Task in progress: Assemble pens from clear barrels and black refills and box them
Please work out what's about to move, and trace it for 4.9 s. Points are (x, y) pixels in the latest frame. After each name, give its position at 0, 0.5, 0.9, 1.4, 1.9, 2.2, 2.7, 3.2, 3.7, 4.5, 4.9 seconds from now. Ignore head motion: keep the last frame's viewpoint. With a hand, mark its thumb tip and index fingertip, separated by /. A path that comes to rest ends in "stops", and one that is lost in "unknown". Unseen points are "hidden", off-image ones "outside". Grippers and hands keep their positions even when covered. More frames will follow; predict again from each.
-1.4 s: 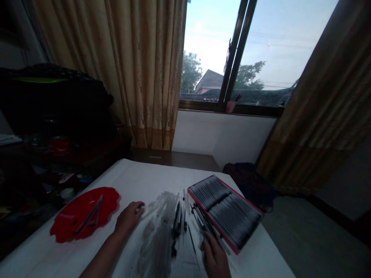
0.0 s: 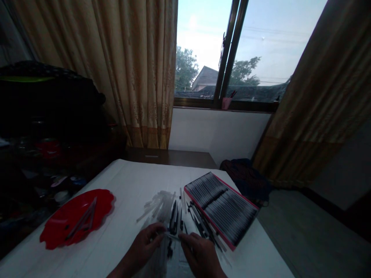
clear pen with black refill: (179, 239) (181, 257) (180, 261) (238, 202) (240, 198) hidden hidden hidden hidden hidden hidden
clear pen cap: (164, 232) (172, 255) (172, 259) hidden hidden hidden hidden hidden hidden hidden hidden
left hand: (165, 235)/(167, 234) (173, 259)/(174, 261) (174, 260)/(173, 265) (138, 215)/(139, 209) (133, 221)/(136, 217) (133, 222)/(136, 217) (134, 223)/(136, 218) (134, 223)/(136, 218) (134, 223)/(137, 218) (134, 216)/(136, 218) (132, 223)/(131, 221)
right hand: (184, 243)/(178, 239) (188, 260)/(185, 267) (186, 265)/(181, 267) (236, 203)/(233, 200) (241, 199)/(240, 199) (243, 201)/(241, 199) (243, 200)/(240, 199) (245, 202)/(240, 200) (215, 219)/(210, 213) (203, 237)/(197, 230) (203, 237)/(197, 231)

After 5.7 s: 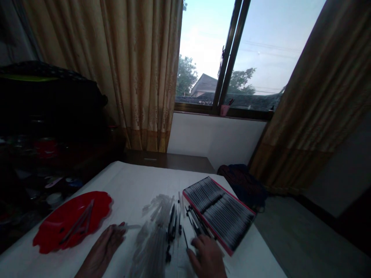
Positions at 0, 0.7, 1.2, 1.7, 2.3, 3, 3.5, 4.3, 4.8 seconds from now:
clear pen barrel: (128, 227) (125, 222) (155, 229) (161, 235) (153, 227) (165, 229) (173, 231) (193, 229) (198, 237)
black pen refill: (186, 240) (193, 231) (171, 224) (170, 231) hidden hidden hidden hidden hidden
small black pen plug: hidden hidden hidden hidden (178, 242) (173, 227) (177, 230) hidden hidden
left hand: (115, 229)/(117, 227) (126, 219)/(131, 214) (155, 235)/(161, 228) (161, 241)/(168, 235) (152, 232)/(154, 226) (167, 234)/(170, 230) (174, 235)/(178, 232) (192, 234)/(199, 230) (195, 242)/(205, 240)
right hand: (192, 249)/(192, 246) (197, 238)/(193, 230) (185, 218)/(179, 219) (174, 226)/(168, 229) (181, 240)/(178, 239) (173, 230)/(172, 228) (179, 234)/(175, 231) (199, 232)/(195, 228) (203, 234)/(203, 253)

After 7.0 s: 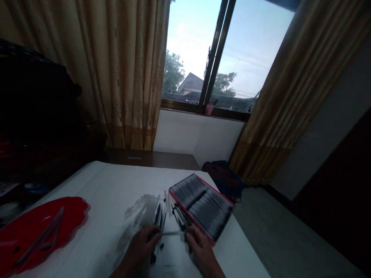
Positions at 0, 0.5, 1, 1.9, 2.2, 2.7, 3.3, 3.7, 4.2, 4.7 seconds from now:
clear pen barrel: (173, 233) (169, 238) (171, 242) (177, 232) (177, 233) (162, 238) (138, 250) (138, 253) (138, 264) (139, 274)
clear pen cap: hidden hidden hidden hidden (123, 213) (126, 232) (118, 247) (118, 251) (125, 263) (127, 277)
left hand: (160, 233)/(162, 236) (158, 238)/(158, 240) (163, 249)/(166, 247) (127, 217)/(128, 216) (122, 218)/(125, 215) (122, 234)/(123, 230) (117, 243)/(117, 244) (118, 246)/(117, 248) (129, 262)/(126, 262) outside

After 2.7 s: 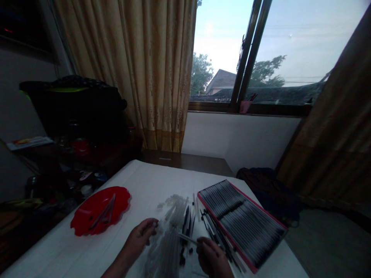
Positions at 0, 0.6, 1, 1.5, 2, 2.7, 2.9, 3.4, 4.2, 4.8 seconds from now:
clear pen barrel: (191, 240) (169, 245) (169, 248) (168, 258) (170, 268) (168, 264) (170, 268) (206, 226) (263, 218) hidden
clear pen cap: (158, 225) (152, 236) (152, 239) (157, 252) (160, 267) (159, 261) (160, 267) (197, 219) hidden hidden
left hand: (155, 225)/(156, 222) (151, 232)/(151, 234) (152, 235)/(152, 237) (161, 253)/(158, 252) (160, 271)/(164, 275) (158, 265)/(161, 270) (162, 266)/(163, 271) (148, 233)/(151, 226) (142, 234)/(145, 230) (142, 235)/(146, 232)
right hand: (204, 242)/(197, 241) (181, 250)/(176, 249) (180, 251)/(176, 250) (177, 268)/(172, 268) unknown

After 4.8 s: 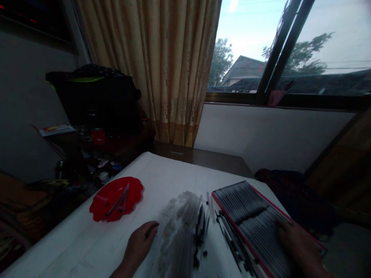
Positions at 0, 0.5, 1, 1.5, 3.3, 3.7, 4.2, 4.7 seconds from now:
clear pen barrel: hidden hidden hidden hidden (229, 263) (228, 263) (236, 250) (241, 253)
black pen refill: hidden hidden hidden hidden hidden (208, 219) (214, 218) (211, 245)
left hand: (155, 228)/(158, 225) (168, 225)/(169, 219) (179, 212)/(178, 210) (173, 215)/(178, 213) unknown
right hand: (281, 226)/(276, 222) (219, 241)/(211, 232) (212, 245)/(203, 237) (213, 245)/(204, 238) (237, 251)/(230, 259) (235, 252)/(228, 257) (249, 251)/(236, 248) (250, 256)/(243, 256)

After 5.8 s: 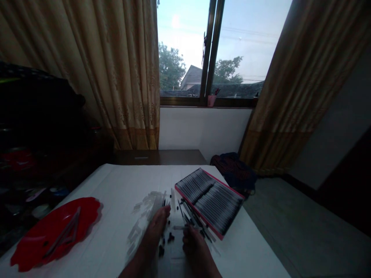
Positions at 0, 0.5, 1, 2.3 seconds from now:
clear pen barrel: (185, 229) (192, 226) hidden (169, 227)
small black pen plug: hidden hidden (169, 223) (156, 231)
left hand: (165, 214)/(171, 208) (176, 211)/(179, 210) (167, 223)/(168, 222) (155, 234)/(158, 230)
right hand: (186, 228)/(182, 229) (197, 225)/(191, 225) unknown

